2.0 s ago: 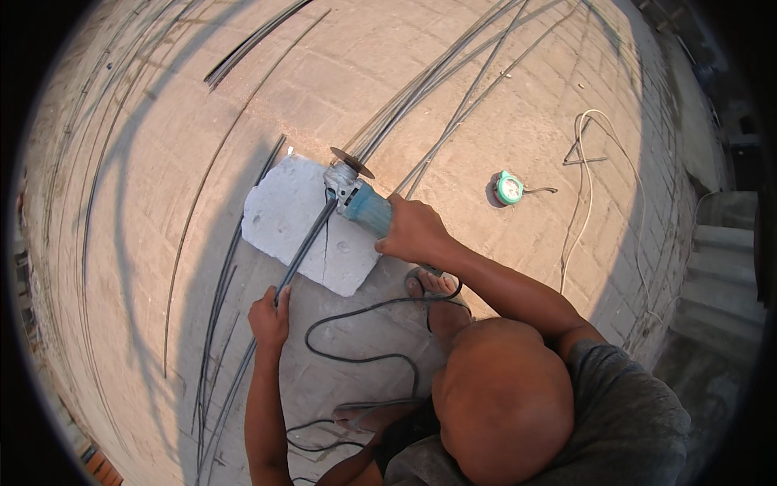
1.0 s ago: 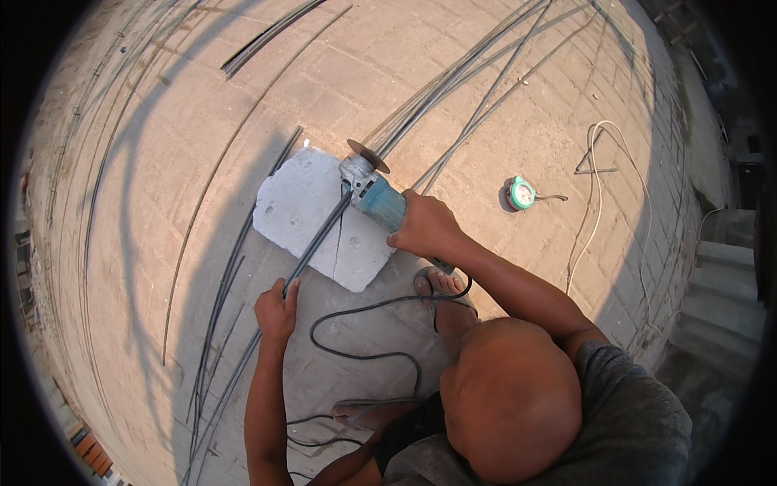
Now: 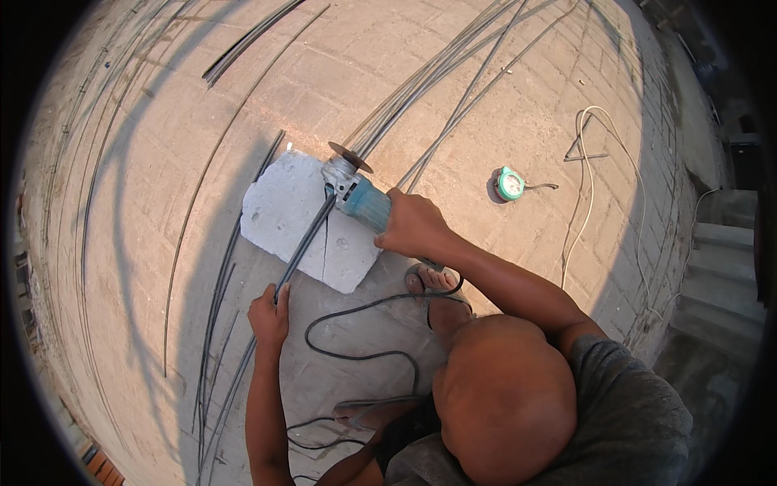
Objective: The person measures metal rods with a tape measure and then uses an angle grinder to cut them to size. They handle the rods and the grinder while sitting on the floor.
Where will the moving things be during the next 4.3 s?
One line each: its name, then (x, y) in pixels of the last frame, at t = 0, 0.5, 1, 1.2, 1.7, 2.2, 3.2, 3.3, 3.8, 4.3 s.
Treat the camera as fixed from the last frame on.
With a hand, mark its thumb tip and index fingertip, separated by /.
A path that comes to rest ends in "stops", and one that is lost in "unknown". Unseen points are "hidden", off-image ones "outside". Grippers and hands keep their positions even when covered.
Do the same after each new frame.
teal angle grinder: (362, 199) (362, 199) (373, 197) (397, 166) (422, 150) (404, 168) (436, 145) (452, 139) (493, 122) (489, 115)
long steel rod: (285, 275) (285, 274) (283, 279) (274, 282) (262, 299) (262, 299) (281, 275) (300, 246) (275, 306) (275, 287)
long steel rod: (290, 272) (290, 272) (289, 276) (289, 280) (277, 299) (277, 299) (301, 278) (311, 242) (270, 332) (262, 349)
left hand: (287, 284)/(277, 300) (286, 284)/(276, 300) (289, 286)/(279, 296) (290, 284)/(277, 285) (402, 273)/(384, 246) (413, 282)/(394, 263) (295, 294)/(288, 292) (319, 252)/(311, 248) (274, 327)/(267, 320) (276, 347)/(270, 345)
right hand: (384, 241)/(396, 210) (385, 241)/(396, 210) (386, 241)/(399, 203) (385, 209)/(403, 177) (391, 158)/(398, 157) (383, 195)/(387, 184) (411, 182)/(422, 167) (425, 166)/(431, 159) (467, 142)/(467, 127) (477, 118)/(466, 113)

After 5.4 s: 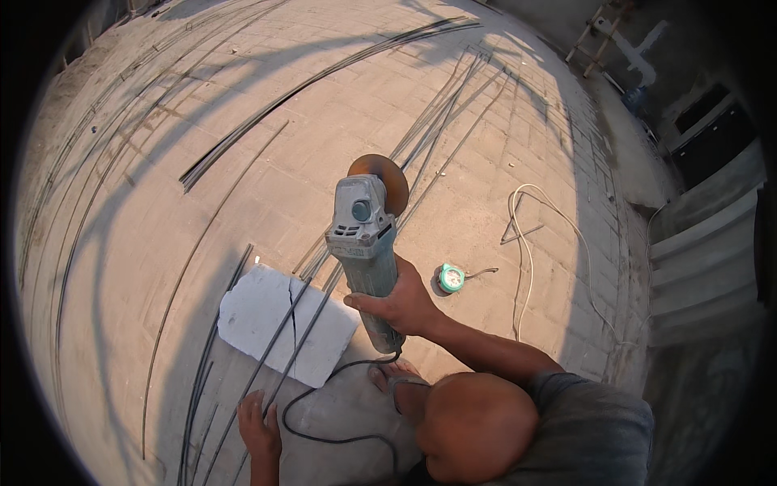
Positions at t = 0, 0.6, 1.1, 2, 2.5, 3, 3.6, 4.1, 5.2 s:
teal angle grinder: (369, 255) (359, 261) (359, 265) (389, 253) (356, 304) (341, 317) stops
long steel rod: (272, 396) (264, 414) (283, 399) (279, 381) stops
left hand: (271, 411)/(261, 403) (261, 425)/(260, 425) (278, 404)/(274, 407) (280, 383)/(278, 386) stops
right hand: (350, 302)/(359, 263) (344, 307)/(354, 263) (346, 311)/(355, 270) (374, 297)/(383, 269) (368, 337)/(372, 305) (358, 349)/(364, 321) stops

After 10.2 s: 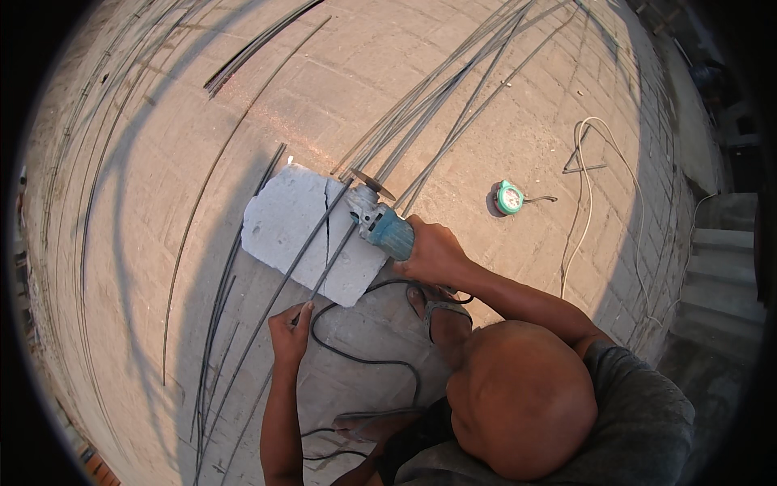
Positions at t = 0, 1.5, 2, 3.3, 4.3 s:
teal angle grinder: (386, 227) (411, 187) (404, 188) (556, 137) (543, 142)
long steel rod: (311, 298) (293, 308) stops
left hand: (310, 305)/(309, 306) (420, 282)/(408, 247) (422, 305)/(403, 260) (384, 275)/(382, 265) (391, 273)/(396, 259)
right hand: (402, 266)/(411, 232) (390, 189)/(389, 191) (383, 214)/(387, 204) (544, 151)/(560, 143) (527, 154)/(549, 150)

